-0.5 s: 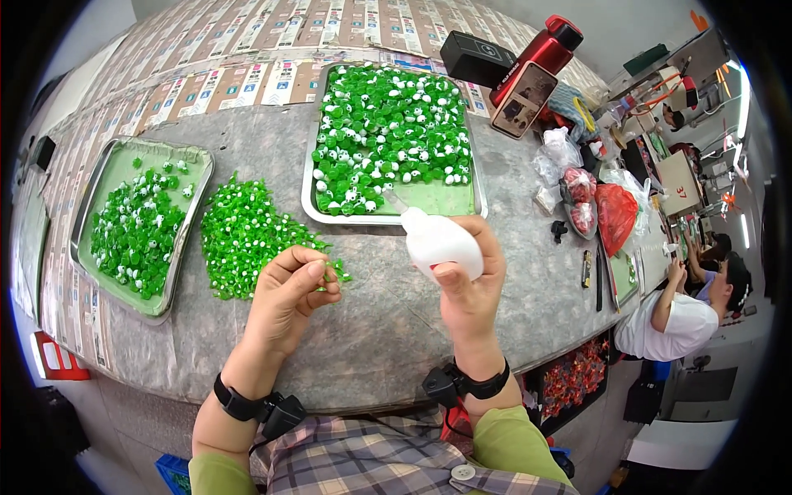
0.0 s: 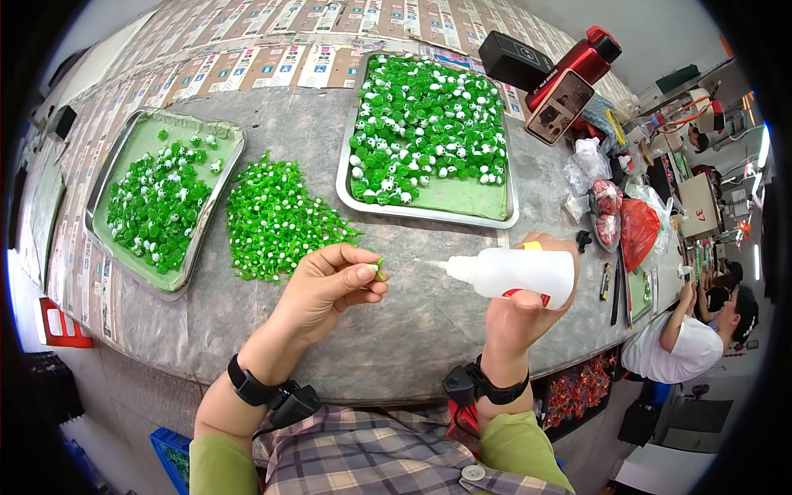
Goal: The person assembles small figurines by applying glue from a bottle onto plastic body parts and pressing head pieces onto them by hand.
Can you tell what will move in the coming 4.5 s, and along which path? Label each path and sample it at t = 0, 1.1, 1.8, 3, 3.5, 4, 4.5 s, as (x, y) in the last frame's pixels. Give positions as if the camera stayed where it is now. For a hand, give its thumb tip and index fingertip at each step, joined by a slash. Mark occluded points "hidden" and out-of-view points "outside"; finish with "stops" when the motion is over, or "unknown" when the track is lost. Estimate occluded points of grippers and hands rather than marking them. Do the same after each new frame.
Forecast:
white plastic glue bottle: (514, 273) (481, 275) (475, 278) (547, 246) stops
small green figurine body: (379, 269) (377, 263) (370, 262) (368, 255) (378, 276) (374, 266) (375, 265)
small white panda head piece: hidden hidden hidden (431, 178) (393, 267) stops
left hand: (365, 265)/(375, 258) (361, 263)/(367, 265) (361, 263)/(363, 251) (354, 251)/(356, 244) (364, 270)/(367, 262) (362, 265)/(366, 257) (369, 268)/(370, 260)
right hand: (518, 307)/(532, 251) (453, 298)/(497, 256) (450, 297)/(489, 258) (434, 189)/(439, 175) (396, 277)/(396, 256) (403, 274)/(397, 255) (396, 275)/(395, 255)

